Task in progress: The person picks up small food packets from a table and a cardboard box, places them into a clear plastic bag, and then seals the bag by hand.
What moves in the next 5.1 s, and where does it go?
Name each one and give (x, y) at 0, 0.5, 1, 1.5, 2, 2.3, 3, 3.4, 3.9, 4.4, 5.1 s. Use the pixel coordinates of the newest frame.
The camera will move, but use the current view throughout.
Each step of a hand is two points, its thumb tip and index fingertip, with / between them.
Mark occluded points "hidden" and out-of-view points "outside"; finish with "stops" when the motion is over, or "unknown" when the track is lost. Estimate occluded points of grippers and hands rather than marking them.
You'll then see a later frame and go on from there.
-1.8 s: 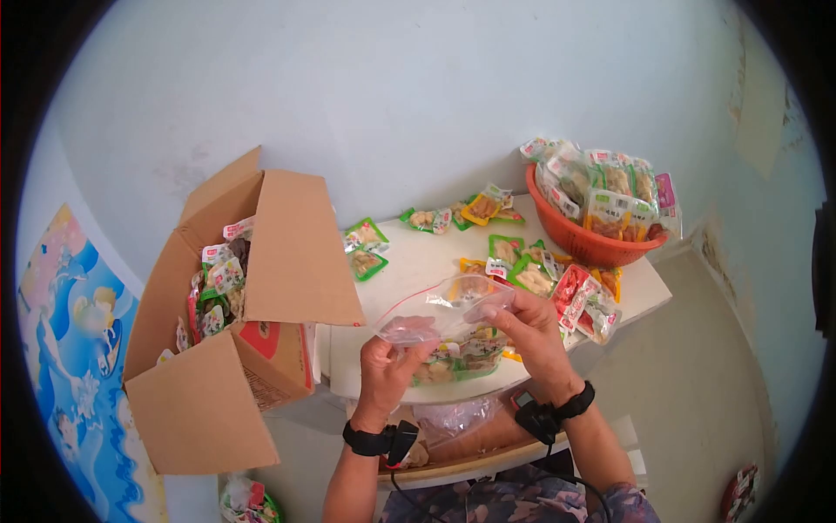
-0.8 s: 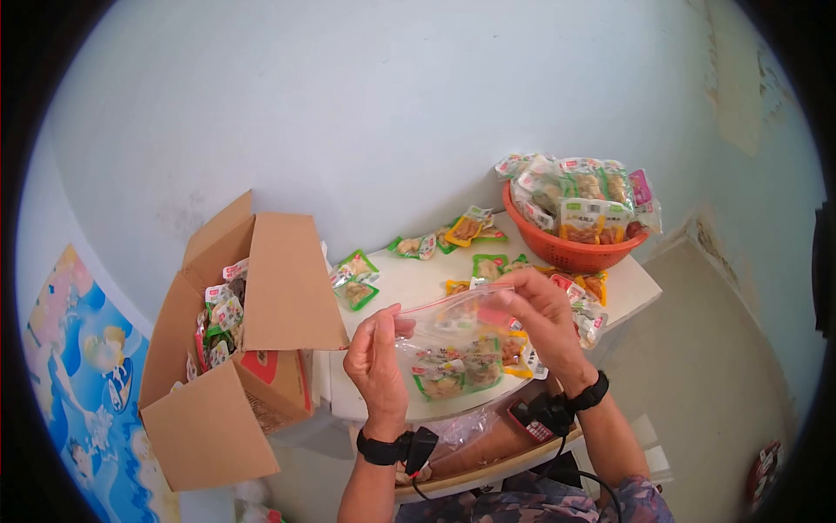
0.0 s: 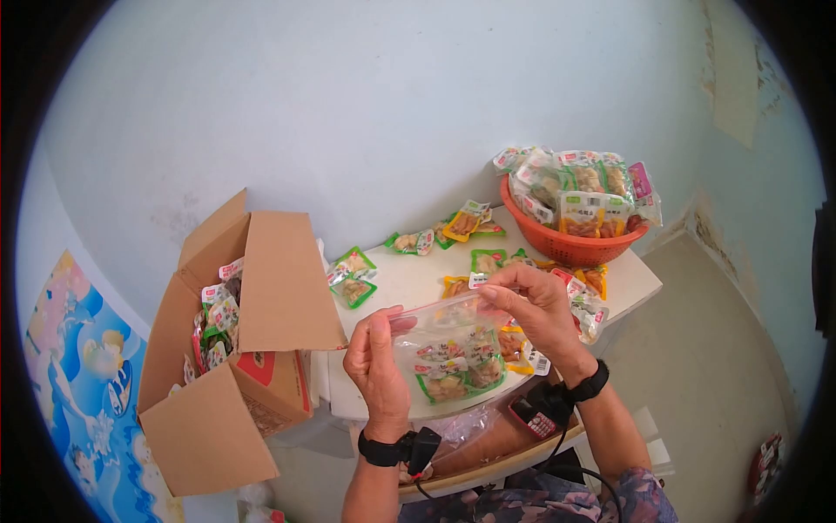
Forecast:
clear zip bag filled with green snack packets: (453, 350) (480, 357) (462, 350) (448, 369) (457, 348) (458, 352) (464, 349) (468, 349) (463, 351) (452, 346) (444, 343)
left hand: (377, 319)/(395, 311) (455, 325)/(455, 290) (396, 331)/(397, 326) (387, 334)/(391, 328) (386, 341)/(390, 335) (381, 336)/(385, 330) (380, 340)/(383, 327) (440, 364)/(388, 304) (421, 350)/(429, 338) (406, 352)/(411, 326) (396, 335)/(377, 310)
right hand: (486, 291)/(482, 294) (484, 306)/(483, 303) (495, 290)/(496, 292) (432, 330)/(422, 315) (516, 288)/(513, 279) (471, 309)/(468, 288) (511, 301)/(501, 287) (512, 291)/(499, 285) (483, 321)/(471, 320) (483, 331)/(469, 321) (473, 314)/(479, 320)

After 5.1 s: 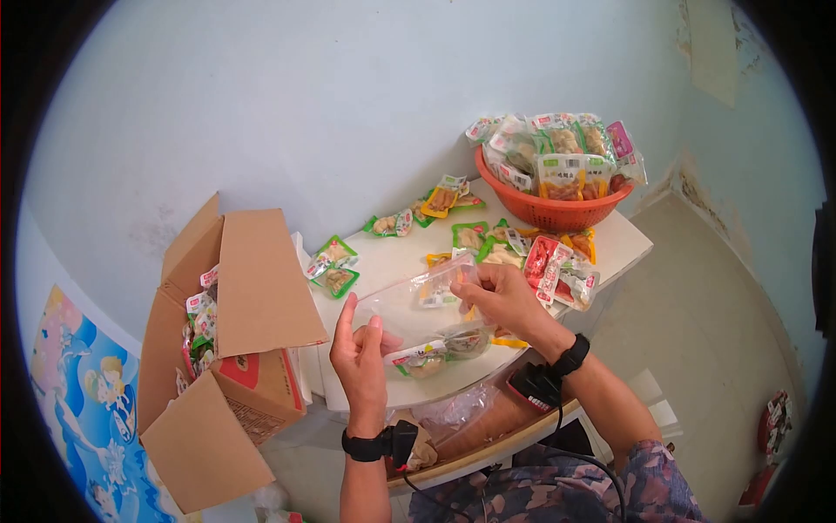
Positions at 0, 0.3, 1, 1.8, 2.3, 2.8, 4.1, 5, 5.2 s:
clear zip bag filled with green snack packets: (428, 324) (432, 339) (437, 345) (468, 325) (542, 147) (537, 139) (532, 73) (537, 128) (538, 129)
left hand: (378, 321)/(356, 297) (388, 335)/(365, 302) (423, 379)/(412, 352) (469, 351)/(462, 345) (540, 172)/(534, 162) (527, 151)/(524, 156) (507, 87)/(503, 87) (518, 120)/(511, 119) (515, 119)/(512, 117)
right hand: (456, 290)/(464, 296) (471, 305)/(469, 287) (488, 334)/(470, 319) (508, 346)/(521, 316) (591, 167)/(600, 162) (574, 138)/(597, 149) (557, 74)/(575, 86) (569, 113)/(585, 120) (578, 96)/(593, 106)

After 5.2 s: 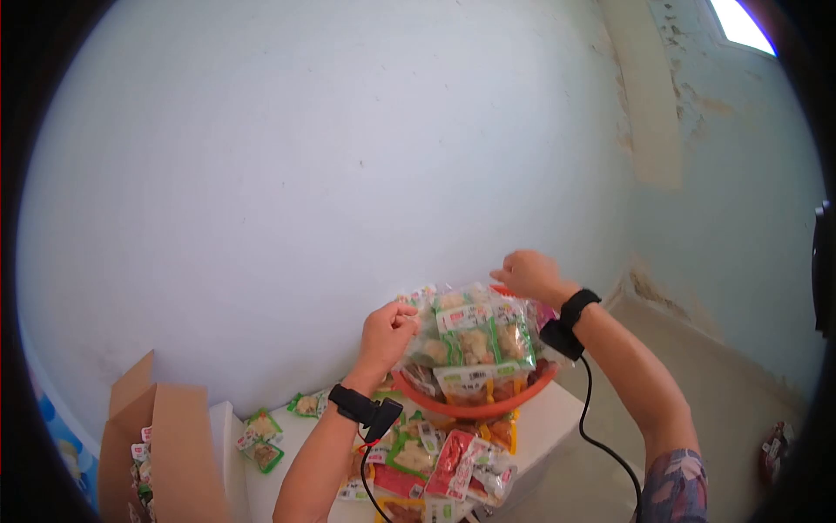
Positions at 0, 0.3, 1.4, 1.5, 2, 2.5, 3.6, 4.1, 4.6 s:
left hand: (417, 321)/(415, 314) (387, 418)/(393, 407) outside outside outside outside outside outside outside
right hand: (493, 274)/(512, 281) (509, 344)/(508, 351) outside outside outside outside outside unknown

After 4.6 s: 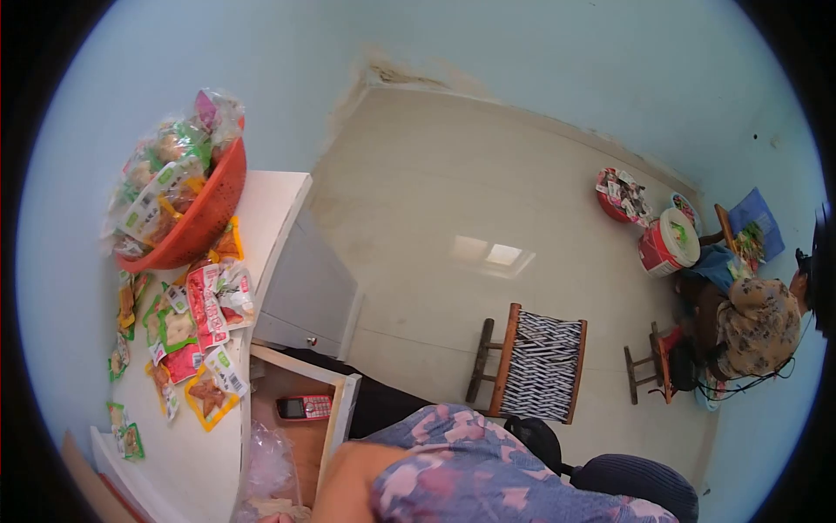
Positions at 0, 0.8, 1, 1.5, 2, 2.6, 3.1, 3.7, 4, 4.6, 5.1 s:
clear plastic zip bag: (268, 460) (268, 460) (268, 460) (268, 460) (268, 460) (268, 460) outside (242, 512) (244, 477) (248, 444) (225, 465)
left hand: (293, 520)/outside (259, 519)/(248, 515) outside/(247, 520) outside outside outside outside outside outside/(175, 507) outside/(193, 515) outside/(203, 520)
right hand: outside outside outside (298, 522)/(285, 521) (284, 506)/(279, 506) (293, 500)/(288, 499) (290, 498)/(286, 497) (208, 518)/(180, 501) (186, 477)/(195, 477) (213, 398)/(214, 413) (218, 423)/(220, 430)

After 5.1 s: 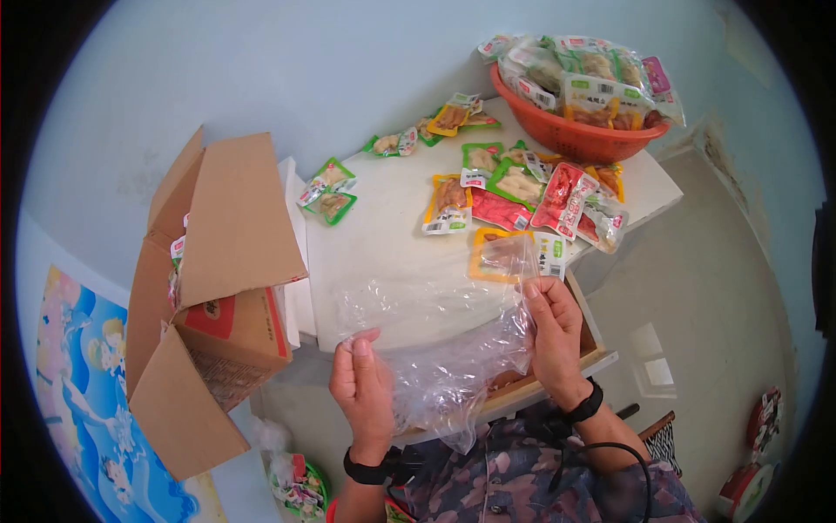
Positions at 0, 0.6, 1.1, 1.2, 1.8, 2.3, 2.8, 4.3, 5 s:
clear plastic zip bag: (438, 311) (382, 298) (389, 293) (381, 302) (375, 303) (368, 311) (369, 313) (388, 314) (396, 311)
yellow chicken wing packet: (516, 256) (516, 256) (516, 256) (516, 256) (477, 264) (394, 264) stops
yellow meat snack packet: (448, 204) (448, 204) (448, 204) (448, 204) (448, 204) (448, 204) (440, 198) (419, 228) (419, 228)
yellow snack packet with white top: (452, 115) (452, 115) (452, 115) (452, 115) (452, 115) (452, 115) (452, 115) (448, 119) (447, 203)
left hand: (362, 342)/(378, 334) (396, 352)/(365, 325) (429, 288)/(421, 296) (420, 291)/(419, 300) (410, 295)/(410, 302) (408, 299)/(407, 302) (412, 299)/(410, 302) stops
right hand: (531, 290)/(522, 295) (447, 296)/(447, 280) (444, 296)/(447, 251) (452, 301)/(454, 257) (510, 291)/(504, 262) (445, 286)/(427, 265) (454, 227)/(432, 210) (438, 116)/(449, 105) (416, 157)/(403, 144)

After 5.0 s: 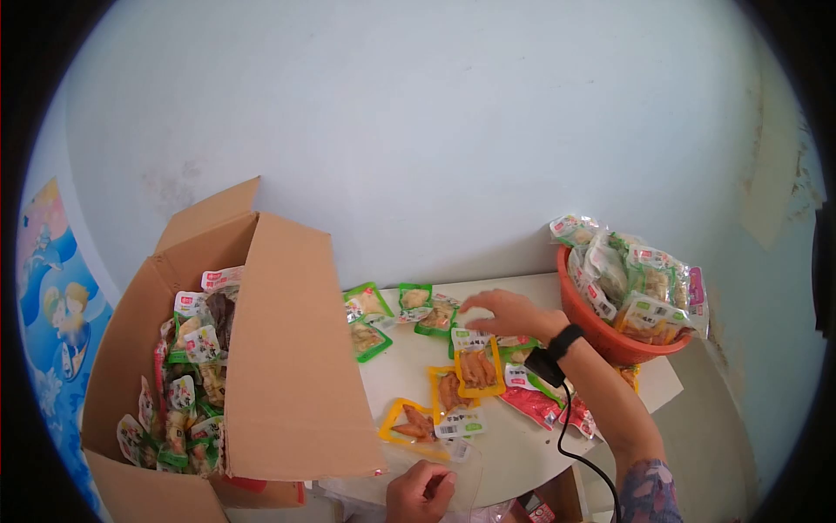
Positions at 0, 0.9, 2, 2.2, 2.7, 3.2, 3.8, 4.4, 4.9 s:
clear plastic zip bag: (411, 471) (426, 461) (399, 477) (386, 475) (403, 474) (433, 475) (457, 477) (386, 474) (399, 480)
green packet of pale strips: (366, 303) (366, 303) (382, 380) (388, 355) (553, 430) (587, 462) (505, 470) (480, 465) (422, 468)
small green snack packet: (417, 301) (399, 324) (446, 358) stops
left hand: (453, 476)/(446, 476) (453, 475)/(446, 476) (458, 482)/(450, 483) (457, 484)/(449, 482) (456, 476)/(453, 476) (499, 474)/(495, 472) (524, 487)/(522, 481) (461, 466)/(454, 462) (505, 470)/(499, 472)
right hand: (471, 329)/(460, 307) (388, 381)/(374, 346) (399, 400)/(405, 373) (403, 370)/(413, 356) (575, 454)/(572, 436) (622, 463)/(613, 459) (543, 486)/(532, 484) (493, 472)/(485, 467) (476, 482)/(465, 470)

